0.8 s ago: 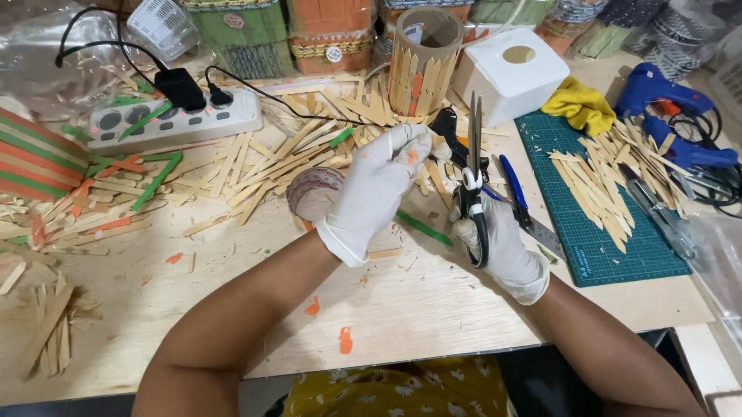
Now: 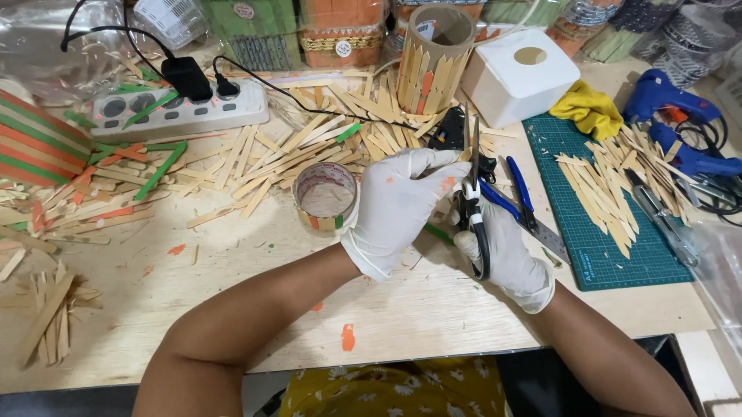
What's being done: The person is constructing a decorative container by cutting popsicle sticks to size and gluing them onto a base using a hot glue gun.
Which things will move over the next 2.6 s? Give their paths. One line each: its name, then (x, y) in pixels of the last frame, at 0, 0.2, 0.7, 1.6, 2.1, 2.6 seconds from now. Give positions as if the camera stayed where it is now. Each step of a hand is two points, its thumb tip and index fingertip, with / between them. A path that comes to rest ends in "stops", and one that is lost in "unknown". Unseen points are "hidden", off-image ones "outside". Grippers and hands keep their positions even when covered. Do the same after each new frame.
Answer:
black-handled scissors with white tape: (473, 195) (473, 194) (475, 195) (471, 184) (502, 160) (388, 163)
short plain popsicle stick piece: (465, 155) (466, 155) (467, 155) (462, 158) (383, 280) hidden
left hand: (469, 170)/(455, 151) (471, 171)/(459, 152) (474, 174)/(463, 154) (469, 169)/(460, 151) (411, 270)/(416, 277) (387, 401)/(407, 387)
right hand: (451, 232)/(448, 213) (457, 235)/(454, 218) (450, 224)/(452, 217) (456, 217)/(477, 220) (478, 180)/(501, 186) (404, 209)/(410, 203)

